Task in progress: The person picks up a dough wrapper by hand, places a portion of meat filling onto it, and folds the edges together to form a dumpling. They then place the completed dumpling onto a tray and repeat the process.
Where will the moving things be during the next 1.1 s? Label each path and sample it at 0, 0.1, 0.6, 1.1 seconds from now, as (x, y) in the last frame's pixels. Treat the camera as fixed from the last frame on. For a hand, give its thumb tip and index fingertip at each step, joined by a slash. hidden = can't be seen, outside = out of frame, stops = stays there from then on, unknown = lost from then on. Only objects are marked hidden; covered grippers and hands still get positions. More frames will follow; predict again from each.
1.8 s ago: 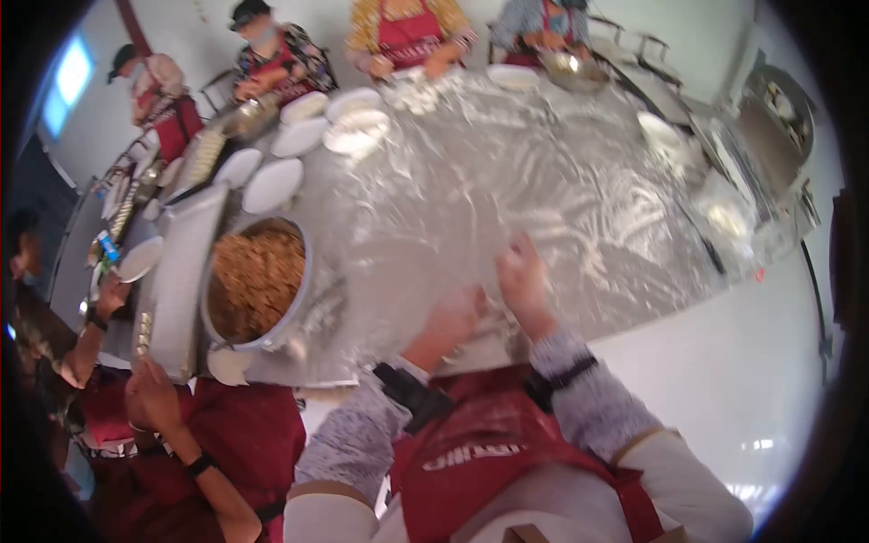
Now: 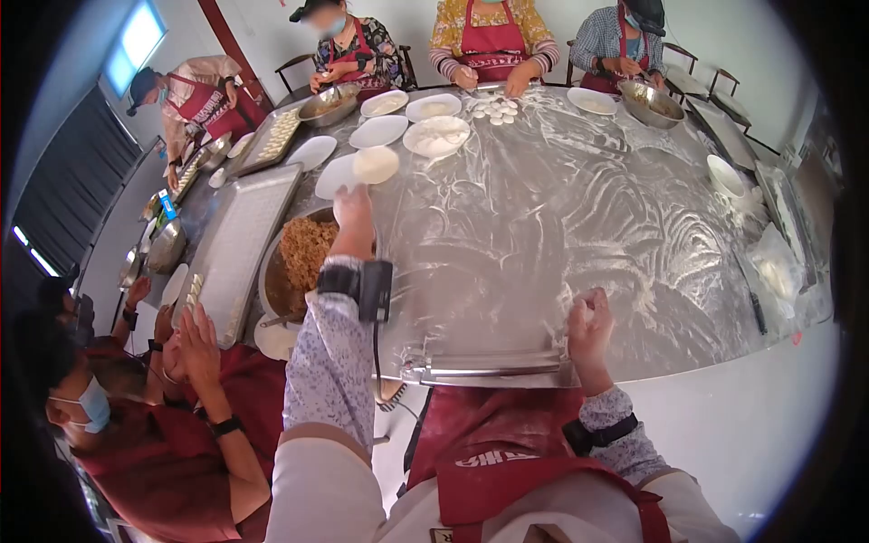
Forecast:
left hand: (378, 191)/(380, 189) (398, 214)/(397, 209) (423, 209)/(422, 213) (360, 199)/(352, 194)
right hand: (579, 305)/(577, 306) (579, 304)/(577, 304) (579, 307)/(576, 307) (566, 287)/(565, 284)

